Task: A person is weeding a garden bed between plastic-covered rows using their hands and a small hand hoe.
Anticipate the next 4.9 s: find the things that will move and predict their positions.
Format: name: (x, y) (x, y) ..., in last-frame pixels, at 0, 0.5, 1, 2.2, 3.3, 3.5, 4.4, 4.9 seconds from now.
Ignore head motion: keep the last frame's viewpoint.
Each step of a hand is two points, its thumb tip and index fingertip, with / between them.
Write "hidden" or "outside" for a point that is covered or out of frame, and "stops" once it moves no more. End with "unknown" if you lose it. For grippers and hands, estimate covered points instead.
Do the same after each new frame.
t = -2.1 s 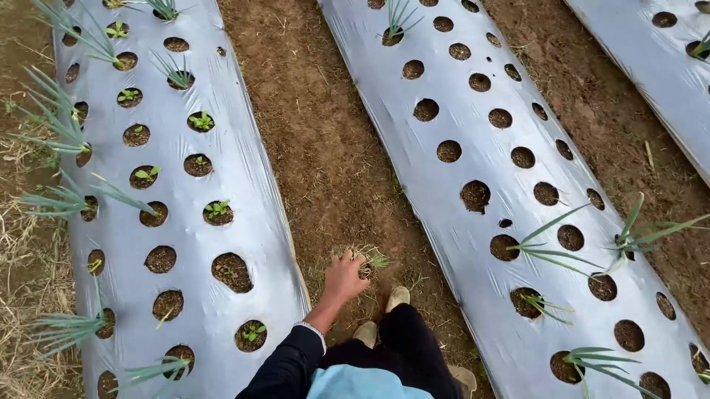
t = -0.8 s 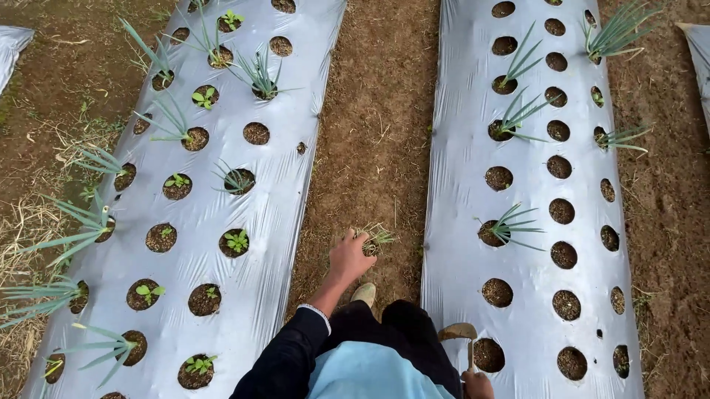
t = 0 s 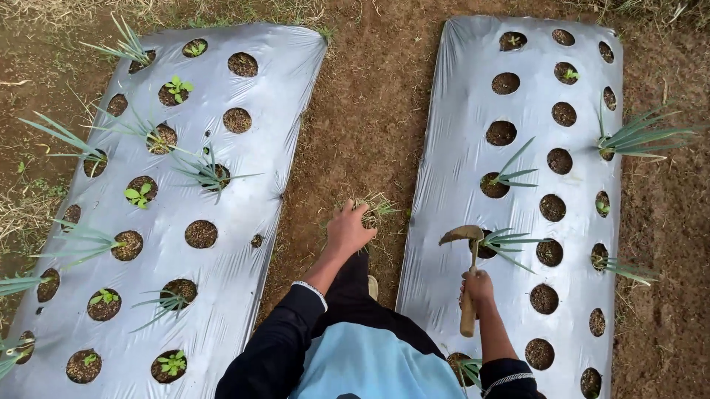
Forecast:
small curved hand hoe with wooden handle: (473, 268) (462, 185) hidden hidden outside outside outside outside
clump of weeds with soil: (373, 213) (378, 61) outside outside hidden hidden hidden hidden
left hand: (373, 230)/(365, 208) (382, 75)/(373, 59) outside outside outside outside outside outside
right hand: (463, 278)/(465, 277) (455, 192)/(457, 199) (468, 126)/(466, 135) (478, 6)/(470, 23) outside outside outside outside

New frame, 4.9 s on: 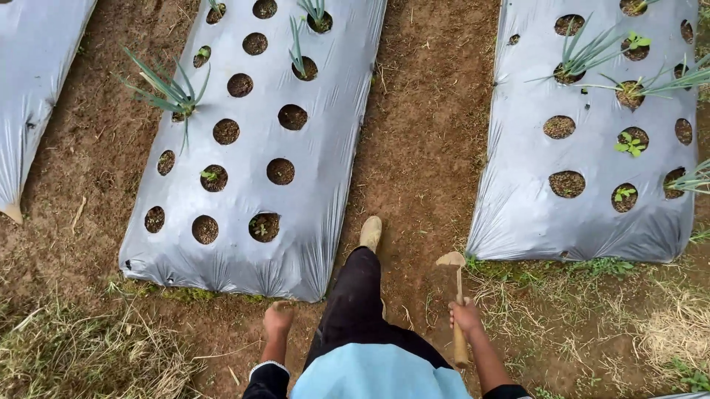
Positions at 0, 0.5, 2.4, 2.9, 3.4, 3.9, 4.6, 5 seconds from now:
small curved hand hoe with wooden handle: (459, 297) (488, 194) outside outside outside outside outside outside
left hand: (292, 313)/(287, 301) (326, 161)/(331, 156) outside outside outside outside outside outside
right hand: (451, 304)/(451, 301) (478, 199)/(479, 202) outside outside outside outside outside outside

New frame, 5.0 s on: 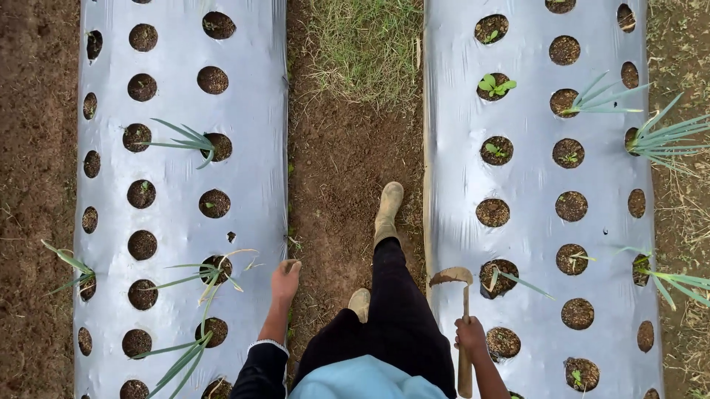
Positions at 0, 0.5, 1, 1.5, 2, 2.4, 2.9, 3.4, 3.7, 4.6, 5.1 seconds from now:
small curved hand hoe with wooden handle: (466, 316) (459, 162) (429, 113) (424, 105) (414, 114) (420, 112) (416, 120) (404, 126) (402, 129) (405, 112) (401, 119)
left hand: (298, 261)/(298, 262) (341, 164)/(337, 168) (407, 130)/(407, 131) (410, 111)/(417, 96) (399, 102)/(395, 98) (393, 100)/(394, 99) (398, 98)/(393, 95) (395, 99)/(393, 95) (392, 99)/(392, 95) (392, 97)/(389, 96) (385, 105)/(383, 103)
right hand: (457, 319)/(459, 322) (452, 165)/(454, 168) (421, 120)/(422, 120) (414, 113)/(415, 114) (405, 121)/(405, 121) (407, 121)/(407, 119) (402, 128)/(406, 125) (394, 130)/(395, 129) (392, 136)/(393, 134) (394, 121)/(395, 119) (392, 126)/(392, 125)

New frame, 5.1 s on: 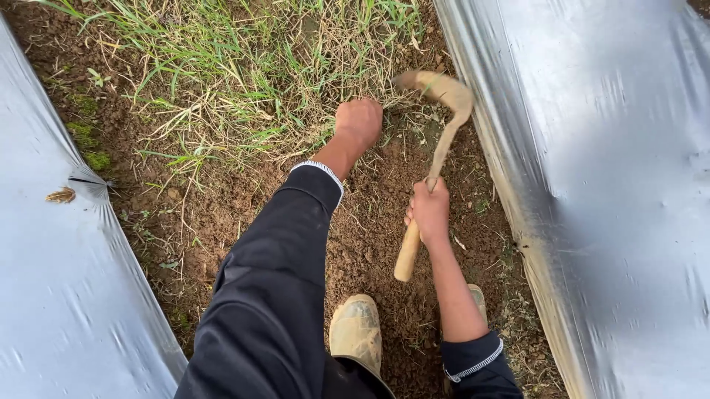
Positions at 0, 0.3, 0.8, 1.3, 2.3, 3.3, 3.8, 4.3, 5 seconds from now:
small curved hand hoe with wooden handle: (437, 164) (456, 156) (430, 193) (430, 183) (478, 171) (448, 145) (443, 165) (434, 153) (422, 202)
tuft of green and dry grass: (353, 96) (347, 97) (359, 102) (349, 99) (367, 111) (341, 107) (333, 115) (329, 116) (324, 117)
left hand: (370, 124)/(365, 118) (364, 120)/(360, 117) (414, 124)/(417, 88) (380, 128)/(382, 108) (407, 145)/(415, 124) (374, 131)/(355, 123) (372, 139)/(355, 125) (367, 142)/(351, 130) (376, 136)/(381, 97)
right hand: (419, 187)/(421, 187) (429, 188)/(428, 187) (408, 211)/(409, 210) (409, 205)/(408, 203) (445, 195)/(448, 192) (424, 164)/(421, 168) (423, 180)/(421, 183) (417, 172)/(416, 176) (408, 224)/(407, 224)

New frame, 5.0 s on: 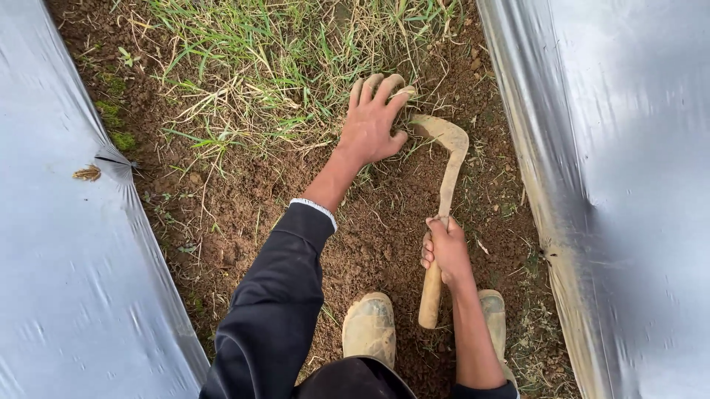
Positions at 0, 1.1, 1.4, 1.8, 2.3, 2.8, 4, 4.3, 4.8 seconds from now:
small curved hand hoe with wooden handle: (446, 202) (469, 179) (450, 190) (447, 166) (437, 169) (418, 183) (428, 210) (435, 191) (456, 174)
tuft of green and dry grass: (353, 107) (352, 108) (355, 104) (346, 97) (341, 107) (337, 110) (333, 128) (316, 140) (289, 116)
left hand: (403, 130)/(412, 89) (381, 129)/(370, 121) (377, 125)/(368, 113) (372, 122)/(356, 96) (364, 126)/(345, 117) (358, 134)/(348, 124) (348, 145)/(341, 138) (324, 155)/(320, 149) (301, 140)/(266, 112)
right hand: (430, 223)/(428, 223) (444, 198)/(443, 200) (432, 209)/(431, 212) (423, 191)/(424, 193) (416, 193)/(416, 196) (407, 199)/(408, 201) (415, 234)/(415, 236) (419, 217)/(421, 218) (433, 194)/(438, 195)

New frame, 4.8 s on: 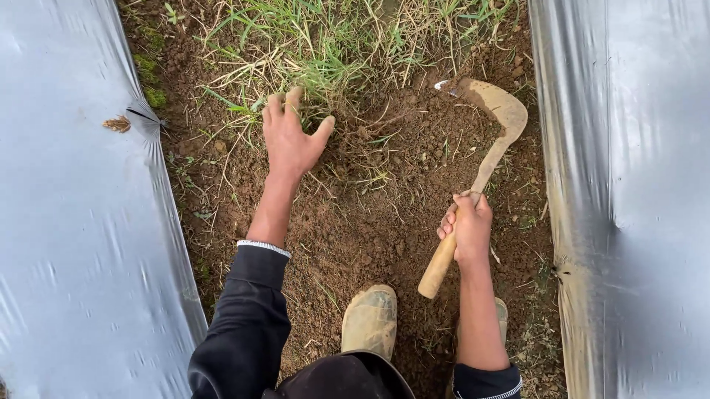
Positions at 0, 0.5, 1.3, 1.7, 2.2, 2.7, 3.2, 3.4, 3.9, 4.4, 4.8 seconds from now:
small curved hand hoe with wooden handle: (481, 180) (472, 176) (441, 160) (421, 167) (417, 167) (415, 185) (413, 172) (432, 169) (408, 184) (443, 142) (459, 143)
tuft of green and dry grass: (324, 98) (349, 147) (336, 115) (334, 91) (336, 108) (340, 114) (335, 117) (334, 122) (332, 132) (332, 142) (332, 145)
left hand: (332, 123)/(302, 90) (344, 186)/(345, 159) (383, 114)/(371, 71) (352, 98)/(336, 105) (349, 111)/(350, 123) (350, 117)/(347, 117) (347, 123)/(348, 128) (345, 124)/(348, 130) (336, 132)/(330, 123) (342, 141)/(333, 132) (335, 145)/(327, 135)
right hand: (455, 196)/(460, 198) (448, 195)/(453, 196) (426, 182)/(426, 181) (411, 184)/(413, 182) (408, 187)/(410, 185) (404, 203)/(403, 201) (401, 193)/(401, 190) (414, 195)/(415, 192) (400, 207)/(397, 205) (411, 179)/(413, 176) (427, 179)/(429, 176)

